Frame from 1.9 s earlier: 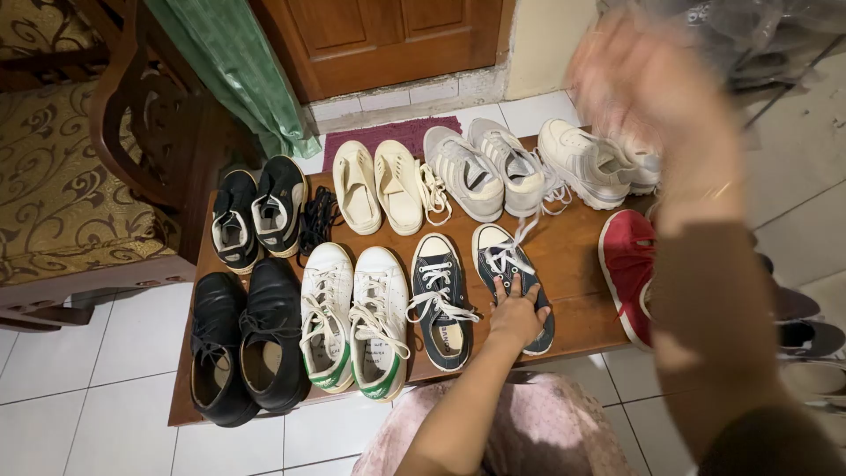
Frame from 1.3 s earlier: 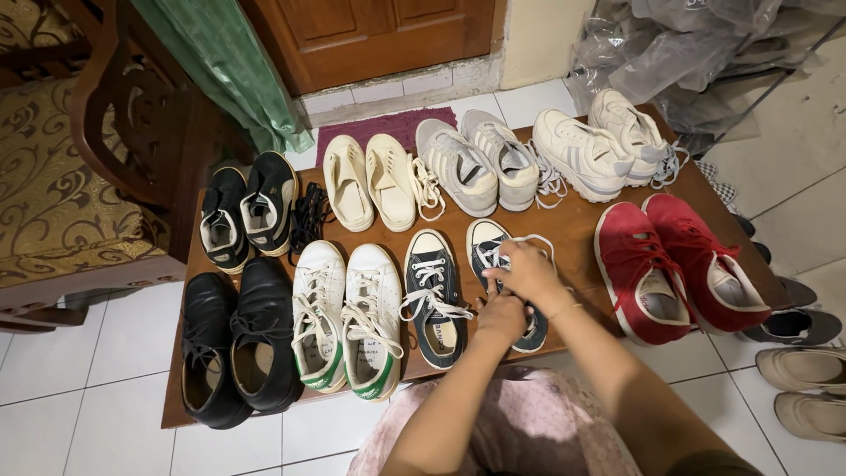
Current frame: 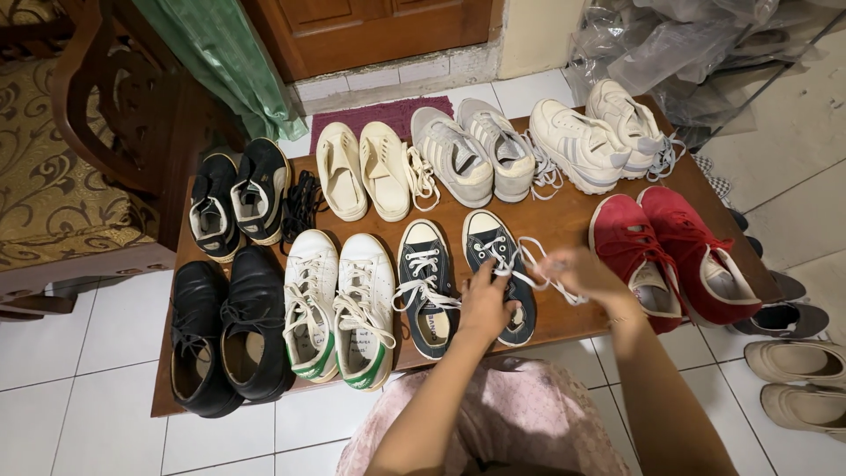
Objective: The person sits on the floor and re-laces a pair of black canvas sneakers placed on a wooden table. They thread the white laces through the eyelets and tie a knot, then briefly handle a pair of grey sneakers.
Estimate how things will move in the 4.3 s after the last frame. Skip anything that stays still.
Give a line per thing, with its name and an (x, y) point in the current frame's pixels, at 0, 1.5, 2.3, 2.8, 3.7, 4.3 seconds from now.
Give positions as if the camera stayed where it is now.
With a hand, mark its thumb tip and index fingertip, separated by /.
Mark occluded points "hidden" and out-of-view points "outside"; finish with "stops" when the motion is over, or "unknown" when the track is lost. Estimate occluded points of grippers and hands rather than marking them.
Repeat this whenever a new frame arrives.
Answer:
white shoelace: (529, 262) (498, 250) (499, 250) (501, 256) (492, 244) (490, 240)
left hand: (517, 305)/(509, 271) (478, 238)/(486, 230) (482, 246)/(478, 246) (478, 248)/(482, 246) (473, 242)/(472, 243) (475, 245)/(469, 244)
right hand: (536, 270)/(535, 268) (498, 240)/(496, 231) (503, 233)/(503, 226) (501, 243)/(497, 238) (494, 257)/(488, 244) (491, 249)/(491, 248)

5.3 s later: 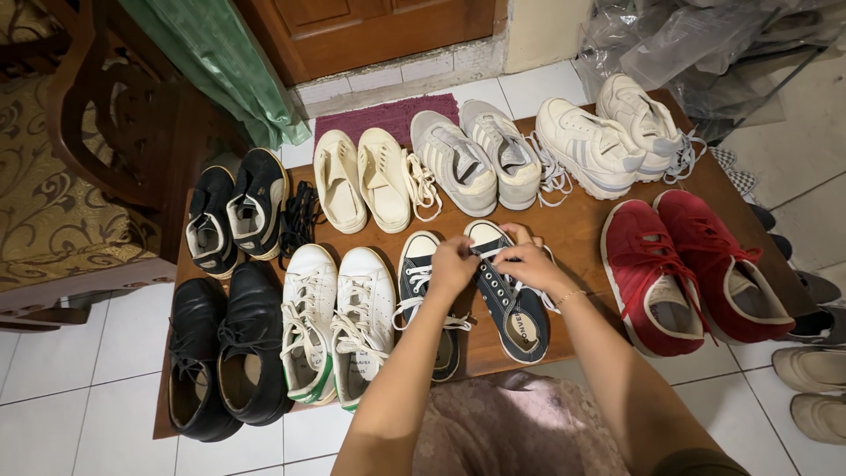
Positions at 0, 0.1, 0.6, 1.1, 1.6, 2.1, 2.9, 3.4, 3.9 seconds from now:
white shoelace: (494, 255) (494, 255) (511, 264) (508, 269) (513, 271) (481, 245) (510, 254) (522, 251) (544, 213)
left hand: (476, 258)/(472, 244) (473, 260)/(476, 238) (516, 291)/(480, 269) (483, 284)/(470, 258) (490, 285)/(492, 271) (406, 194)/(398, 191) (473, 256)/(473, 247) (526, 248)/(529, 234) (465, 237)/(468, 223)
right hand: (498, 272)/(496, 268) (501, 275)/(499, 271) (512, 269)/(509, 257) (506, 281)/(505, 269) (518, 276)/(516, 264) (526, 267)/(520, 245) (530, 250)/(522, 236) (528, 226)/(514, 213) (833, 153)/(828, 131)

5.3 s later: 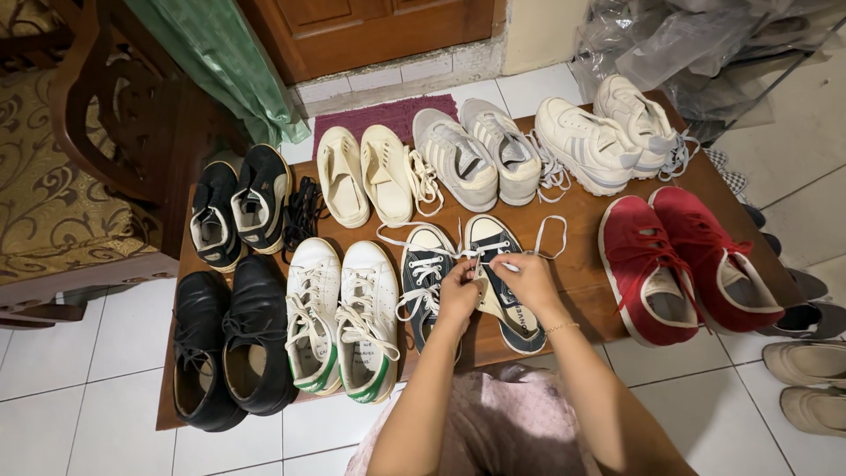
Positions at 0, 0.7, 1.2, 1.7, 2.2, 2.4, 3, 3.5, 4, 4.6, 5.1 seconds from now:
white shoelace: (489, 253) (492, 252) (456, 265) (443, 285) (484, 254) (477, 261) (489, 257) (489, 253) (481, 247) (487, 240) (500, 244)
left hand: (482, 284)/(479, 264) (481, 264)/(482, 271) (340, 280)/(344, 277) (344, 299)/(293, 312) (476, 267)/(475, 269) (442, 264)/(446, 260) (469, 286)/(467, 282) (475, 275)/(480, 271) (453, 218)/(460, 219) (436, 150)/(451, 161) (450, 100)/(469, 93)
right hand: (494, 265)/(495, 262) (490, 268)/(489, 261) (502, 285)/(513, 256) (506, 288)/(520, 278) (519, 283)/(517, 266) (511, 290)/(520, 268) (534, 272)/(533, 267) (538, 278)/(517, 261) (523, 269)/(520, 258) (524, 265)/(524, 248) (526, 261)/(520, 251)

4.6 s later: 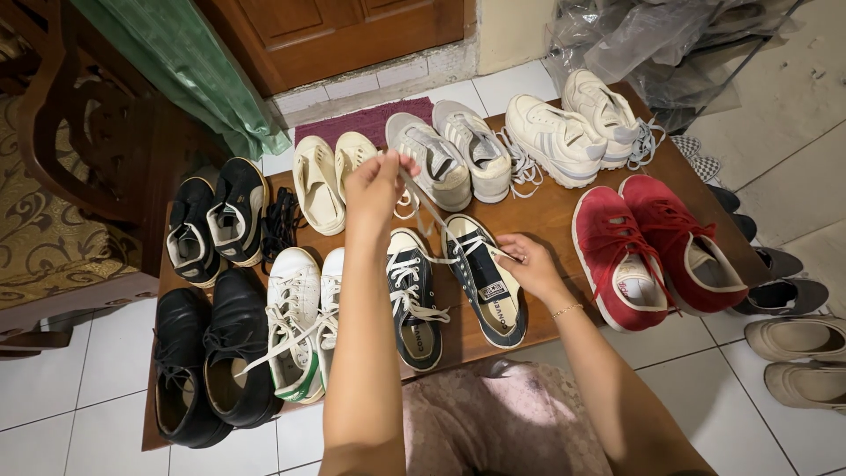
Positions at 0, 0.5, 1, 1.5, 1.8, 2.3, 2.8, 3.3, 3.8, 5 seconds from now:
white shoelace: (449, 235) (455, 237) (440, 230) (462, 242) (468, 236) (441, 257) (460, 271) (461, 248) (471, 243) (462, 240)
left hand: (393, 150)/(409, 160) (395, 101)/(414, 93) (326, 59)/(328, 60) (476, 253)/(473, 254) (488, 254)/(476, 241) (492, 234)/(479, 230) (493, 236)/(483, 236) (486, 195)/(489, 192) (478, 208)/(486, 217) (484, 245)/(486, 247)
right hand: (497, 258)/(496, 242) (498, 255)/(493, 245) (491, 253)/(491, 247) (494, 249)/(491, 245) (494, 247)/(489, 243) (495, 250)/(490, 249) (493, 248)/(491, 248) (494, 249)/(491, 249) (494, 248)/(490, 246) (503, 236)/(492, 242)

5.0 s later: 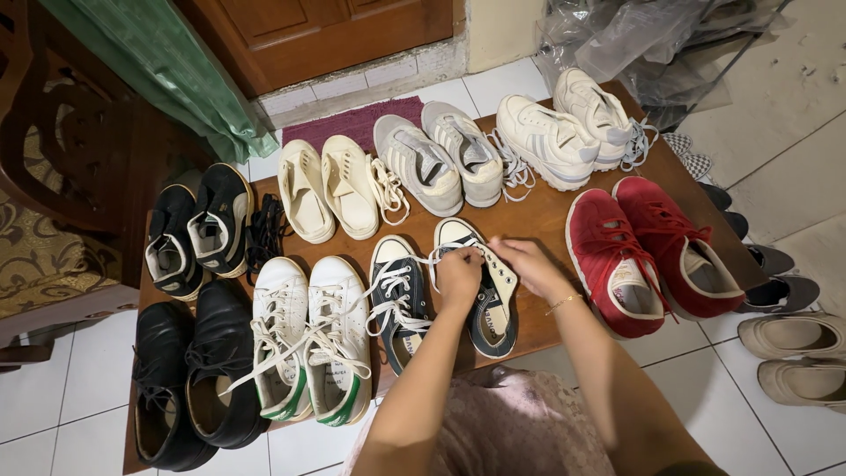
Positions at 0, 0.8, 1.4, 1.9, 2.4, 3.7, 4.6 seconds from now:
white shoelace: (453, 249) (455, 255) (446, 267) (446, 267) (446, 267) (475, 252) (454, 263)
left hand: (477, 254)/(478, 255) (478, 273)/(472, 258) (394, 335)/(382, 307) (390, 332)/(381, 326) (394, 335)/(380, 321) (487, 309)/(464, 292) (468, 302)/(455, 279)
right hand: (496, 243)/(485, 250) (493, 243)/(490, 242) (411, 344)/(393, 303) (413, 343)/(400, 306) (427, 324)/(415, 299) (736, 104)/(746, 82) (464, 261)/(447, 251)

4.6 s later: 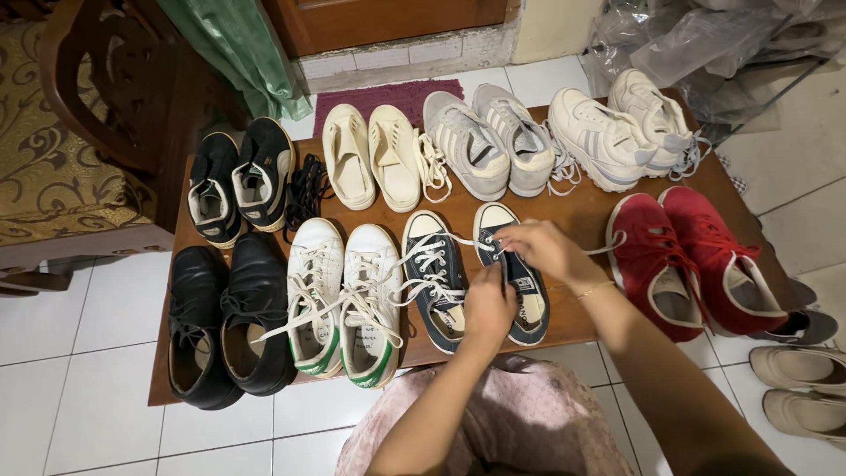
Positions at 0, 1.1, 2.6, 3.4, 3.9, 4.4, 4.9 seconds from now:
white shoelace: (500, 246) (495, 240) (506, 253) (502, 270) (510, 280) (510, 263) (496, 251)
left hand: (507, 286)/(496, 262) (501, 286)/(486, 253) (497, 281)/(494, 259) (491, 282)/(483, 257) (502, 253)/(491, 243) (493, 259)/(497, 256) (490, 256)/(490, 256)
right hand: (513, 245)/(497, 233) (513, 246)/(498, 233) (503, 272)/(505, 275) (527, 333)/(527, 332) (532, 294)/(527, 290) (517, 272)/(511, 261) (508, 266)/(504, 255)

